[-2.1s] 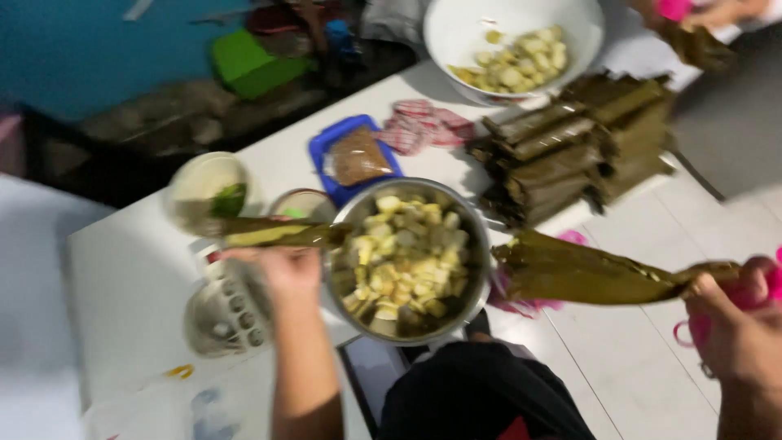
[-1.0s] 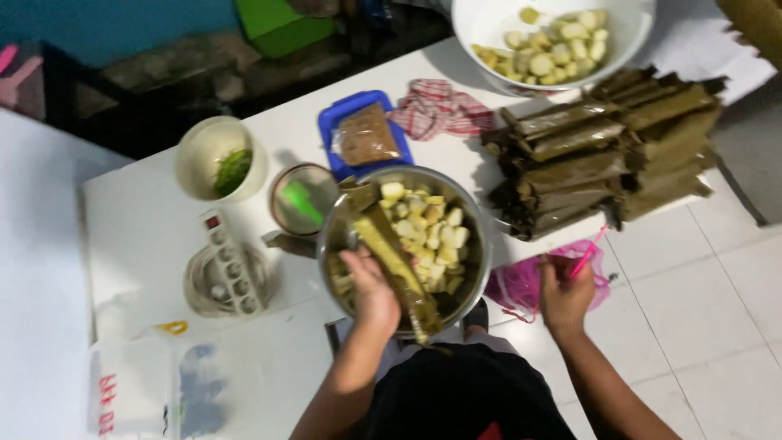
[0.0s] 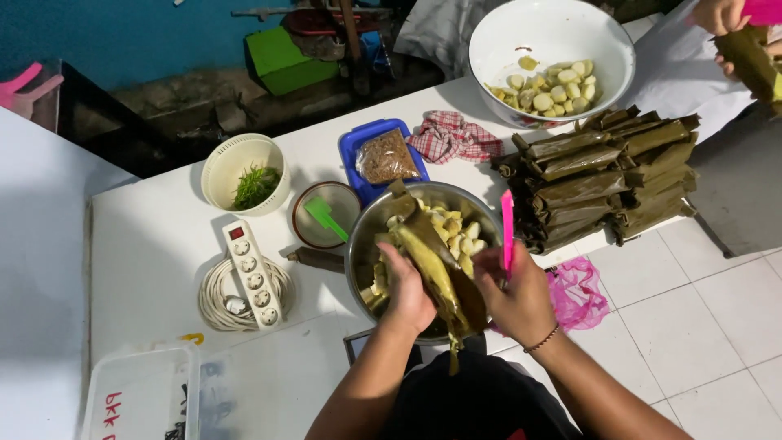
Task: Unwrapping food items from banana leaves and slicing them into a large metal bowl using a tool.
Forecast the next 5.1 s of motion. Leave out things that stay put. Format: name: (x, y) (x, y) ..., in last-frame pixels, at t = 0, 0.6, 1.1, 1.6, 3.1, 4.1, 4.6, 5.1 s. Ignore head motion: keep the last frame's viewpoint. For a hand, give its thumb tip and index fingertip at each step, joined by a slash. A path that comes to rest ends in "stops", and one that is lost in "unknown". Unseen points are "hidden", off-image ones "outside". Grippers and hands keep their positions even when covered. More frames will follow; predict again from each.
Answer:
pink plastic spatula: (507, 227) (502, 203) (485, 197) (454, 210) (524, 197) (484, 251) (443, 270) (435, 268)
yellow rice cake roll: (428, 263) (420, 272) (433, 270) (436, 274) hidden (412, 300) (421, 308) (420, 306)
broad banana leaf wrapper: (450, 281) (452, 268) (457, 289) (457, 293) (469, 250) (434, 309) (439, 321) (437, 321)
left hand: (376, 236)/(427, 226) (380, 233)/(423, 234) (407, 237)/(420, 232) (408, 250)/(414, 245) unknown
right hand: (478, 272)/(486, 261) (451, 237)/(485, 236) (440, 235)/(467, 220) (454, 237)/(468, 233) (477, 230)/(495, 219) (490, 278)/(497, 278) (475, 284)/(478, 287) (470, 294)/(466, 278)

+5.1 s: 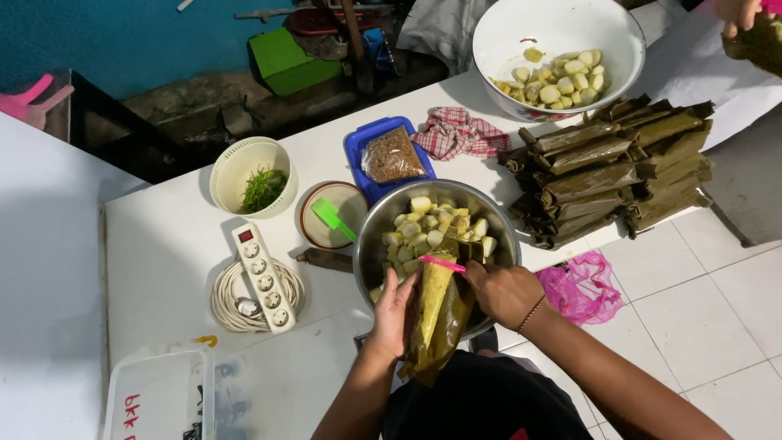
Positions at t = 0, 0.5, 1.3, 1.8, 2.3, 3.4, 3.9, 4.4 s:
pink plastic spatula: (445, 264) (443, 253) (432, 270) (434, 269) (475, 230) (432, 262) (454, 244) (432, 262)
yellow rice cake roll: (430, 303) (421, 305) (415, 308) (425, 305) (399, 300) (419, 296) stops
broad banana leaf wrapper: (448, 318) (439, 319) (434, 323) (439, 321) (426, 293) (435, 315) (441, 304) (436, 308)
left hand: (390, 268)/(433, 262) (378, 264)/(423, 263) (383, 269)/(412, 267) (398, 267)/(426, 264) (368, 269)/(409, 269) (392, 277)/(414, 263) (380, 264)/(417, 256) (383, 265)/(413, 261)
right hand: (480, 290)/(476, 274) (457, 270)/(459, 287) (459, 288)/(463, 284) (462, 289)/(461, 280) (479, 256)/(481, 265) (449, 279)/(461, 284) (460, 262)/(461, 283) (448, 283)/(454, 276)

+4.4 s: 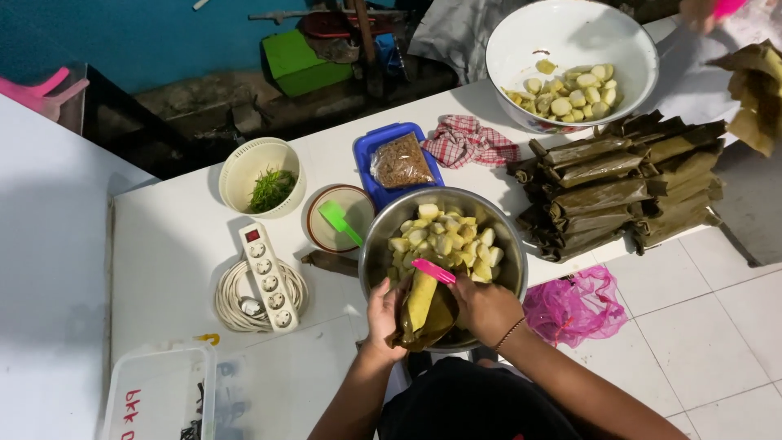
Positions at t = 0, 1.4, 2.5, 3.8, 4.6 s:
yellow rice cake roll: (419, 301) (428, 289) (416, 283) (419, 276) (431, 275)
broad banana leaf wrapper: (439, 319) (442, 307) (433, 302) (430, 299) (421, 305)
left hand: (387, 273)/(418, 270) (395, 276)/(420, 263) (381, 275)/(411, 261) (380, 260)/(415, 250) (425, 282)/(426, 269)

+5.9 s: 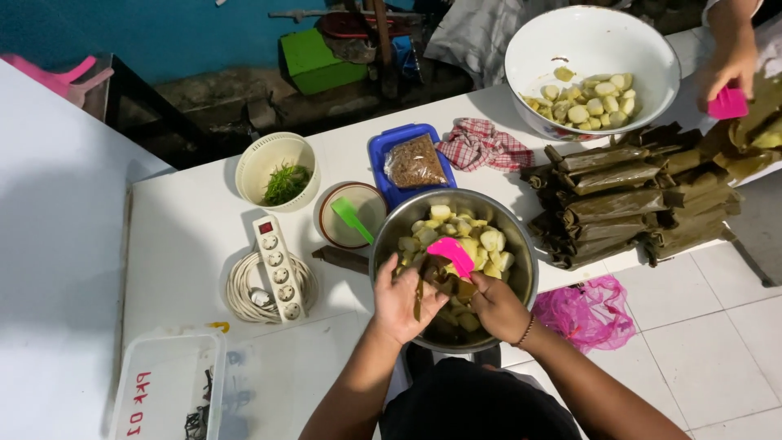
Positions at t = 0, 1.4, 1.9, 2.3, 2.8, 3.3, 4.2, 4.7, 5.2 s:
pink plastic spatula: (453, 255) (478, 276) (464, 259) (479, 259) (487, 252) (536, 252) outside (594, 331) (596, 296)
yellow rice cake roll: (451, 268) (457, 247) hidden hidden hidden hidden hidden hidden hidden
broad banana leaf wrapper: (437, 281) (463, 233) (467, 228) (459, 226) (476, 226) (470, 252) (723, 285) (567, 312) (569, 298)
left hand: (396, 242)/(427, 261) (444, 241)/(428, 237) (447, 244)/(435, 249) (453, 244)/(440, 249) (470, 244)/(463, 249) (452, 251)/(448, 246) (493, 269)/(494, 248) (478, 275)/(479, 258) (542, 269)/(534, 255)
right hand: (472, 296)/(459, 293) (497, 291)/(498, 281) (470, 287)/(480, 285) (479, 286)/(487, 289) (484, 286)/(493, 288) (518, 276)/(521, 287) (709, 301)/(738, 304) (563, 316)/(566, 328) (577, 300)/(576, 305)

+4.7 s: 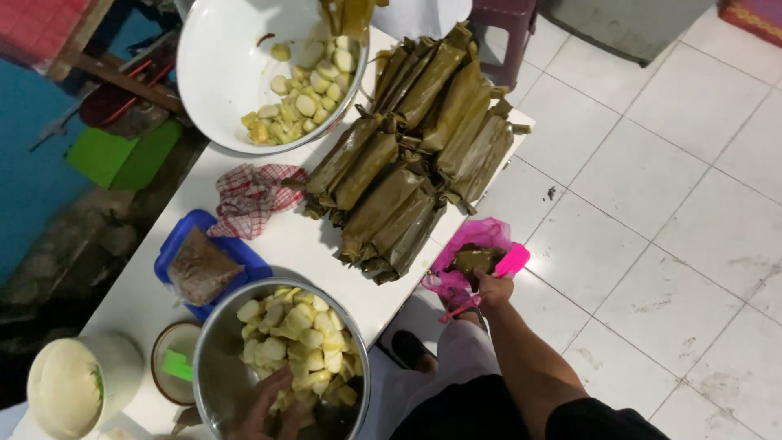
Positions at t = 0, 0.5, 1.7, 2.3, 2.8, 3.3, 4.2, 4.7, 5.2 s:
pink plastic spatula: (508, 263) (485, 238) (362, 346) outside (214, 408) (235, 366) (223, 407) (238, 391) (287, 390)
yellow rice cake roll: hidden hidden (279, 414) outside outside outside outside outside (180, 432)
long banana leaf wrapper: hidden hidden (275, 402) outside outside outside outside outside (232, 433)
left hand: (297, 401)/(290, 377) (346, 356)/(341, 332) (310, 418)/(283, 376) outside outside outside outside outside/(197, 411) outside/(190, 417)
right hand: (474, 270)/(486, 274) (471, 255)/(474, 259) (325, 408)/(307, 368) outside outside (250, 396)/(254, 385) outside (232, 431)/(245, 438) outside

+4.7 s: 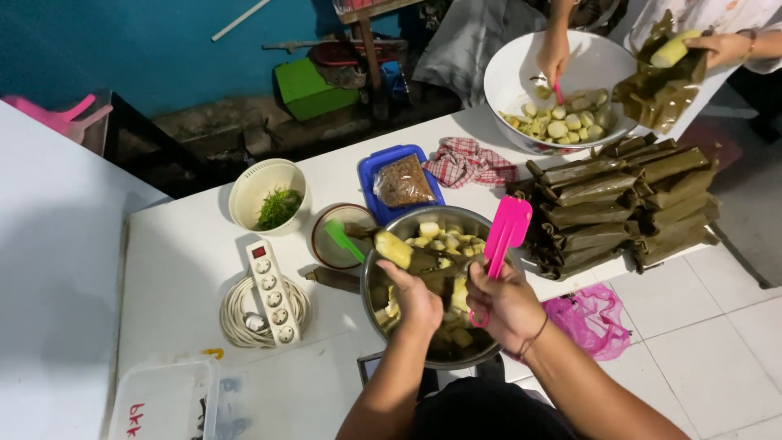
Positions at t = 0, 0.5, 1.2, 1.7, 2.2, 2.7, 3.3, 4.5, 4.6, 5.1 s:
pink plastic spatula: (505, 236) (508, 265) (586, 288) outside (706, 319) (597, 311) (527, 298) (527, 301) (559, 305) (685, 317)
yellow rice cake roll: (397, 251) (391, 252) (364, 252) (360, 232) (385, 253) (413, 267) (429, 252) (378, 244) (374, 241) (367, 253)
long banana leaf wrapper: (440, 269) (435, 273) (467, 290) (593, 317) (674, 330) (573, 314) hidden hidden hidden hidden
narrow banana leaf strip: hidden hidden hidden (383, 247) (401, 277) (429, 303) (460, 284) (449, 274) (471, 280) (656, 335)
left hand: (379, 246)/(409, 247) (360, 256)/(408, 246) (322, 256)/(367, 245) (324, 237)/(361, 220) (343, 257)/(387, 237) (395, 256)/(413, 250) (400, 250)/(432, 234) (349, 246)/(369, 223) (342, 243)/(366, 223) (347, 242)/(364, 232)
right hand: (471, 261)/(477, 271) (476, 301)/(485, 307) (543, 316)/(548, 330) (710, 353)/(710, 362) (679, 337)/(679, 332) (582, 329)/(581, 326) (488, 321)/(505, 304) (551, 300)/(544, 289) (592, 312)/(573, 292) (710, 340)/(715, 334)

